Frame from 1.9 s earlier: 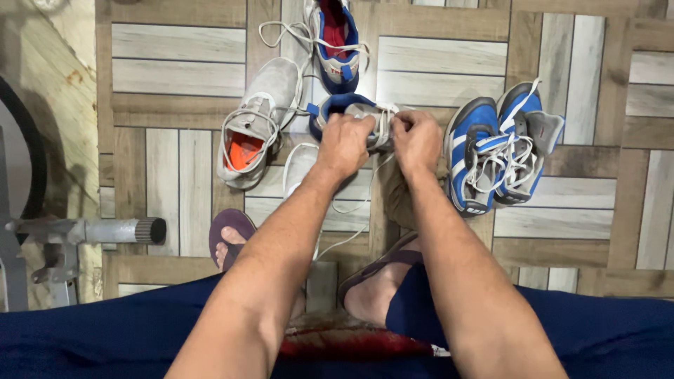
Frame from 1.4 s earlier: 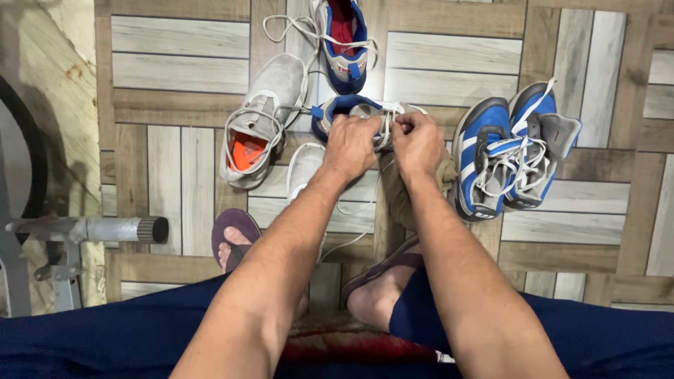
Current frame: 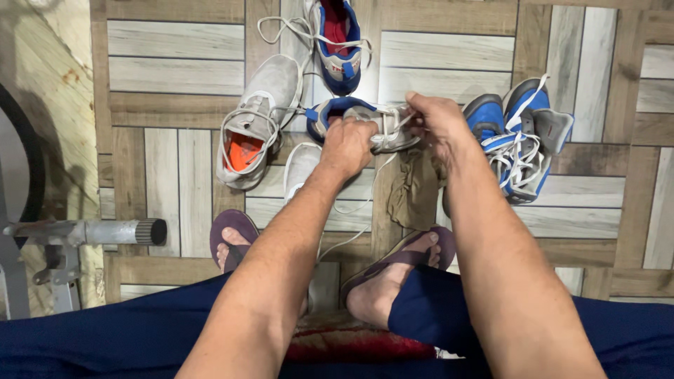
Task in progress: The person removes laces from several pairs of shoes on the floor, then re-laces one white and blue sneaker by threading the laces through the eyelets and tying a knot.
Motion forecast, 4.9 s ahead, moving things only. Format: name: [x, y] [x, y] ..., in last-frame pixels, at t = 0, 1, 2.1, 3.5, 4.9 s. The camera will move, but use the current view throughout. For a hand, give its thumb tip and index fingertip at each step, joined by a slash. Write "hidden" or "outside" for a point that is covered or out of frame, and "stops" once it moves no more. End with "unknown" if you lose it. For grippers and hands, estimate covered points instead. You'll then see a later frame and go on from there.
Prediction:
white shoelace: [394, 126] [388, 117] [388, 117] [389, 122] [382, 109]
right hand: [411, 96]/[412, 108] [389, 124]/[390, 129] [388, 125]/[395, 131] [396, 120]/[407, 121] [382, 121]/[385, 123]

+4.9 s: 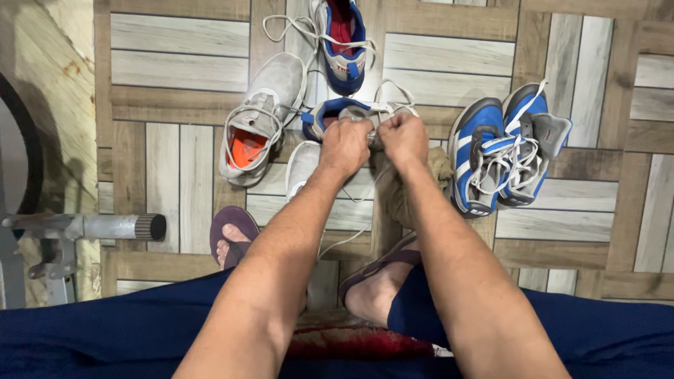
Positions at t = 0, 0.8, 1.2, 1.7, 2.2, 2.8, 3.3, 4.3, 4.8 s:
white shoelace: [383, 112] [375, 130] [372, 138] [378, 129] [383, 118] [368, 143] [374, 143] [390, 151] [375, 200]
left hand: [363, 140]/[367, 135] [357, 129]/[363, 126] [360, 132]/[365, 125] [363, 129]/[366, 124] [365, 131]/[367, 124] [346, 124]/[353, 124] [360, 141]/[361, 142] [376, 148]/[386, 153] [359, 156]/[374, 154]
right hand: [383, 123]/[386, 126] [382, 135]/[388, 135] [373, 152]/[378, 148] [386, 132]/[391, 134] [393, 110]/[393, 111] [364, 147]/[372, 150] [374, 156]/[380, 159] [376, 198]/[368, 179] [380, 217]/[374, 232]

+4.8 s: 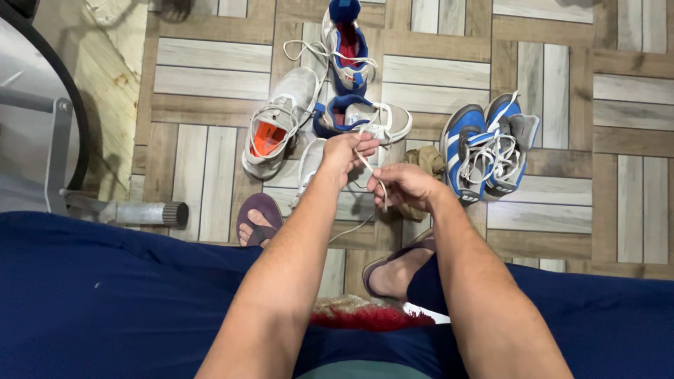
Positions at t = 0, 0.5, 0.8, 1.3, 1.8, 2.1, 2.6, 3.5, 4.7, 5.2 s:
white and blue sneaker: [363, 119] [363, 119] [363, 119] [363, 119] [363, 119] [363, 119] [350, 108] stops
white shoelace: [371, 166] [396, 152] [406, 144] [384, 147] [372, 161] [374, 152] [374, 126] [370, 134] [367, 137] [366, 138]
left hand: [358, 135]/[370, 136] [384, 154]/[390, 158] [385, 166]/[388, 169] [381, 159]/[379, 162] [368, 164]/[367, 169] [373, 153]/[371, 160] [354, 116]/[347, 100] [354, 121]/[355, 116] [350, 115]/[349, 105] [359, 124]/[355, 129]
right hand: [375, 173]/[371, 188] [407, 119]/[398, 120] [430, 115]/[423, 113] [400, 147]/[398, 135] [381, 160]/[383, 163] [378, 156]/[376, 156] [379, 116]/[377, 114] [368, 116]/[366, 113] stops

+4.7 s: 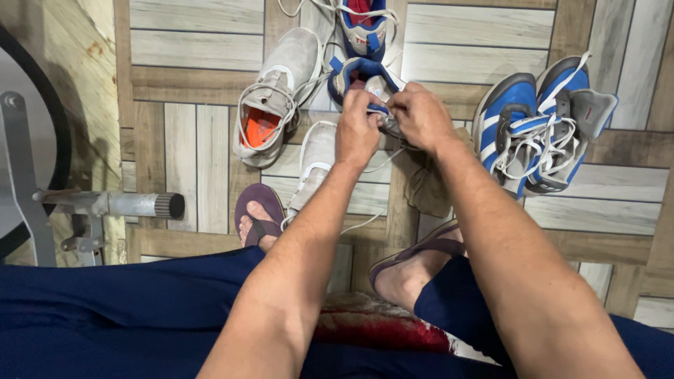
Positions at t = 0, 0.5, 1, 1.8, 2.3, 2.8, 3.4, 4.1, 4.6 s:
white and blue sneaker: [377, 98] [378, 100] [380, 100] [379, 117] [384, 119] [384, 115] stops
white shoelace: [396, 139] [395, 138] [398, 120] [386, 133] [361, 126] [373, 134] [385, 132] [371, 125] [383, 132]
left hand: [375, 113]/[373, 101] [387, 119]/[382, 123] [376, 125]/[372, 132] [372, 120]/[370, 128] [319, 113]/[323, 115] [334, 116]/[327, 113] [382, 127]/[378, 128] [339, 123]/[335, 125] [376, 130]/[373, 130]
right hand: [395, 112]/[389, 107] [399, 114]/[391, 108] [418, 112]/[416, 115] [394, 110]/[415, 112] [407, 102]/[417, 108] [405, 115]/[422, 121] [396, 130]/[408, 123] [410, 108]/[420, 105] [398, 127]/[401, 119]

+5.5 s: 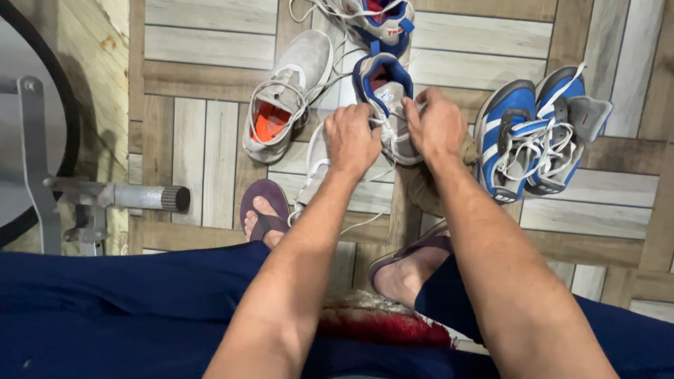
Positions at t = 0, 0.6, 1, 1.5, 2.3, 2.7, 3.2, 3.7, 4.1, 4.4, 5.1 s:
white and blue sneaker: [391, 108] [398, 104] [404, 107] stops
white shoelace: [388, 126] [394, 123] [387, 128] [394, 89] [427, 41] [423, 54] [456, 67] [444, 120] [442, 121] [442, 127] [465, 49]
left hand: [379, 129]/[372, 115] [382, 130]/[377, 135] [384, 122]/[375, 127] [377, 87]/[362, 94] [405, 23]/[390, 43] [414, 44]/[393, 53] [416, 84]/[398, 90] [400, 87]/[398, 99] stops
right hand: [405, 101]/[421, 100] [417, 89]/[428, 95] [402, 121]/[407, 101] [410, 92]/[409, 87] [419, 54]/[412, 36] [426, 55]/[417, 41] [466, 55]/[460, 65] [454, 70]/[449, 70] [446, 79]/[448, 70] [451, 69]/[455, 60] [456, 33]/[457, 35]

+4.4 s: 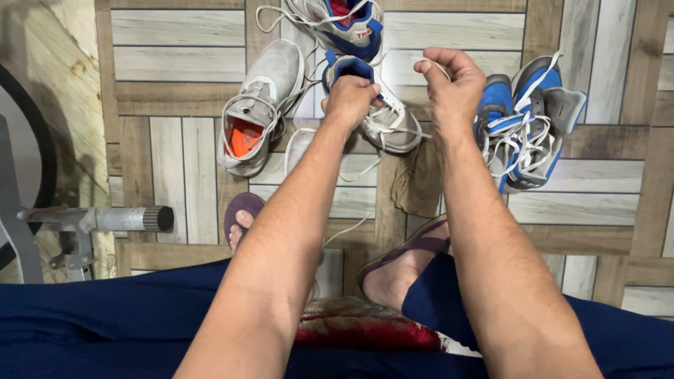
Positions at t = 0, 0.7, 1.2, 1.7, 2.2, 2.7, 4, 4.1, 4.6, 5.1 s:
white shoelace: [419, 122] [436, 43] [418, 79] [398, 98] [394, 104] [392, 109] [389, 114] [389, 114] [389, 114] [397, 99]
left hand: [378, 86]/[380, 97] [379, 86]/[379, 97] [379, 86]/[379, 98] [381, 86]/[381, 95] [371, 91]/[377, 84] [377, 96]/[376, 92] [369, 82]/[363, 75] stops
right hand: [424, 63]/[427, 54] [425, 26]/[426, 28] [408, 61]/[409, 62] [397, 83]/[399, 81] [394, 86]/[397, 83] [394, 89]/[396, 83] [391, 90]/[391, 85] [391, 90]/[391, 85] [394, 85]/[393, 81] [400, 95]/[401, 76]

